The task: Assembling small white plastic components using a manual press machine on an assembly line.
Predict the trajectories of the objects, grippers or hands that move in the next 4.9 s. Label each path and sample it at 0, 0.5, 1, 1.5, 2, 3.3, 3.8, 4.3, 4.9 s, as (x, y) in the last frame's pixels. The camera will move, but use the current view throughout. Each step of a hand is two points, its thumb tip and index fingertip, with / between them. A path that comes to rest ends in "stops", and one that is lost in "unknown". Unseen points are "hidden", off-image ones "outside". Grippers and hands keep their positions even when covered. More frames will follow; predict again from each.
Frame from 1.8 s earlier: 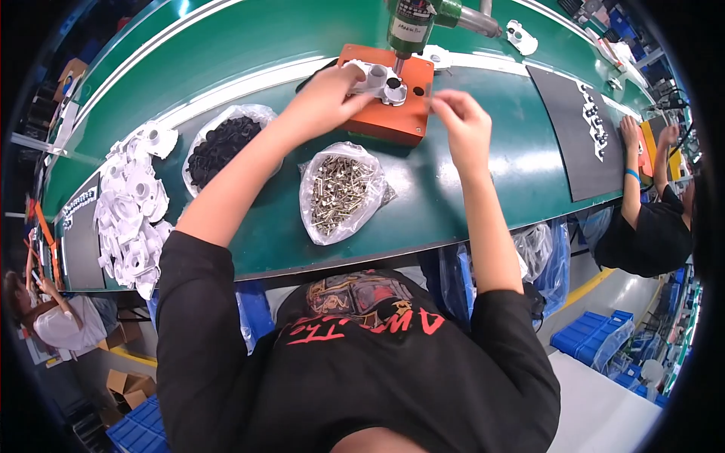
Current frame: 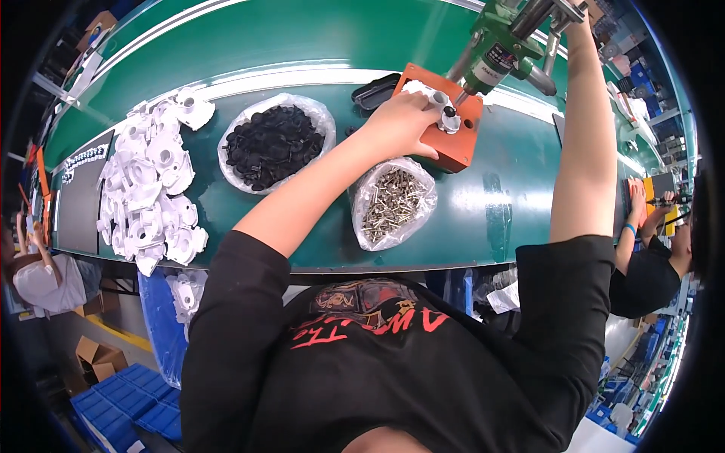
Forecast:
white plastic housing assembly: (432, 104) (416, 96) (429, 103) (435, 107) (412, 82) (310, 63) stops
white plastic housing: hidden hidden hidden hidden hidden (482, 202) (421, 183) (407, 176) (431, 115)
white plastic cover plate: (195, 110) (195, 110) (195, 110) (195, 110) (195, 110) (254, 75) (399, 174) (392, 160) (432, 111)
metal press lever with red knob: (553, 45) (540, 115) (577, 55) (549, 53) stops
left hand: (431, 153)/(436, 118) (417, 145)/(419, 109) (434, 151)/(433, 110) (434, 113)/(434, 93) (415, 82)/(404, 57) (239, 84)/(233, 72) (388, 201)/(387, 159) (368, 206)/(349, 138) (404, 123)/(413, 111)
right hand: outside (535, 231)/(546, 216) unknown

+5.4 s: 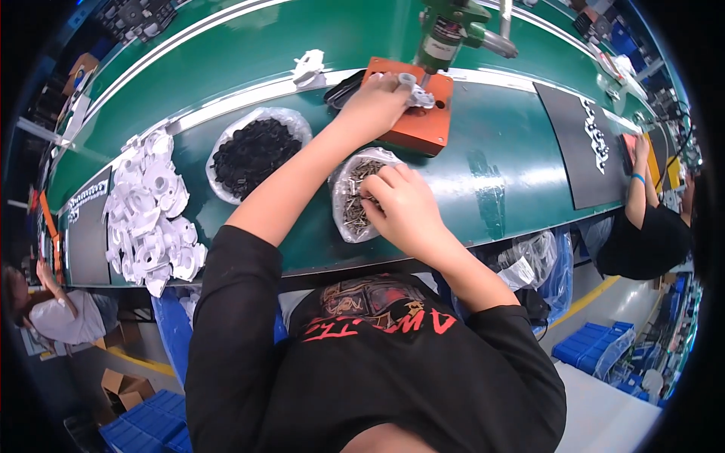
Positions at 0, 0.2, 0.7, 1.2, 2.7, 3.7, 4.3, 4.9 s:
white plastic housing assembly: (307, 67) (307, 67) (331, 64) (524, 62) stops
white plastic housing: (412, 94) (409, 93) (398, 95) stops
small black round cap: hidden hidden hidden hidden hidden (235, 170) (232, 161) (244, 141)
small metal pin: hidden hidden hidden hidden (494, 170) (450, 96) hidden hidden
left hand: (401, 99)/(406, 86) (397, 105)/(405, 96) (317, 65)/(318, 66) (329, 64)/(314, 39) (251, 173)/(244, 166) (243, 167)/(240, 165) (229, 157)/(229, 154) (249, 141)/(244, 137)
right hand: (368, 200)/(369, 191) (370, 202)/(372, 195) (469, 105)/(468, 99) (464, 89)/(469, 86) (507, 168)/(502, 103) (452, 97)/(453, 86) (390, 190)/(390, 170) (375, 196)/(379, 193)

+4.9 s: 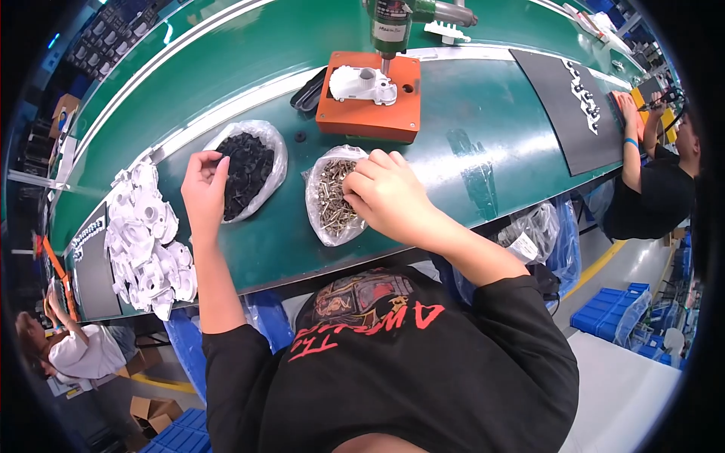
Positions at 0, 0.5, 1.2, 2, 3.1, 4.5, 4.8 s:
metal press lever with red knob: outside outside outside outside outside (464, 60) (494, 14)
small black round cap: (217, 160) hidden hidden (380, 84) stops
small metal pin: hidden hidden (440, 178) (421, 113) (387, 78) hidden hidden
left hand: (223, 159)/(218, 155) (320, 59)/(317, 51) (384, 69)/(378, 67) (376, 114)/(369, 83) (381, 122)/(369, 94) (374, 131)/(363, 97) (383, 128)/(371, 91)
right hand: (351, 194)/(353, 191) (371, 172)/(364, 164) (444, 181)/(446, 170) (427, 115)/(430, 113) (402, 89)/(391, 76) (434, 157)/(439, 131) outside

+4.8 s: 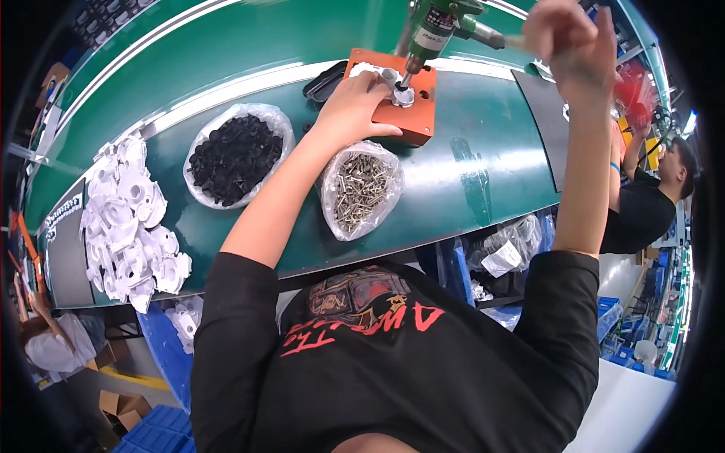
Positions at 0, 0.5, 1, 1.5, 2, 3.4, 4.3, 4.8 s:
white plastic housing: (387, 84) (383, 86) (315, 73) (242, 66) stops
white plastic cover plate: (387, 79) (382, 82) (314, 69) (241, 65) stops
metal press lever with red knob: (523, 43) outside stops
plastic bag of black caps: (238, 156) (238, 156) (238, 156) (238, 156) (238, 156) (241, 158) (226, 153) (214, 169)
left hand: (388, 129)/(378, 92) (384, 83)/(377, 59) (323, 65)/(295, 58) (282, 205)/(296, 188) (338, 290)/(335, 292) (198, 194)/(193, 169) (176, 188)/(177, 167) (161, 196)/(155, 172)
right hand: outside/(507, 6) (504, 98)/(495, 86) (453, 193)/(453, 187) (448, 197)/(450, 191) (501, 194)/(507, 185) (275, 120)/(268, 117) (269, 106)/(254, 99) (269, 120)/(241, 110)

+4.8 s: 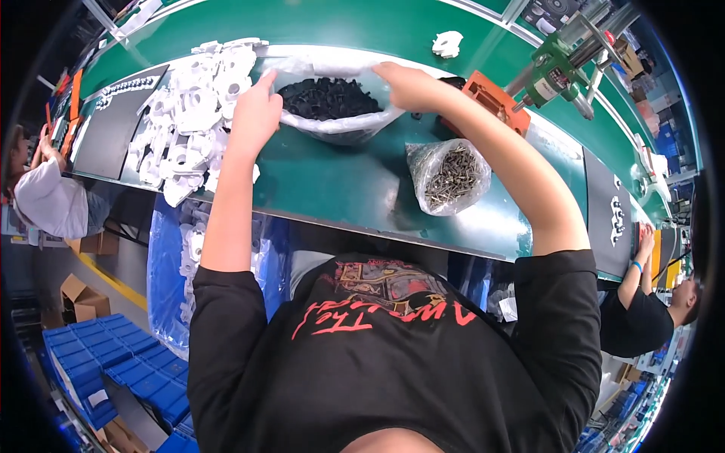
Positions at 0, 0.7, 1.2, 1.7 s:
plastic bag of black caps: (332, 101) (339, 105) (348, 109) (348, 109)
left hand: (272, 96)/(274, 74) (320, 92)/(328, 77) (337, 88)/(339, 62) (341, 130)/(350, 109)
right hand: (397, 89)/(374, 69) (379, 125)/(370, 94) (485, 102)/(475, 68) (575, 308)/(575, 309)

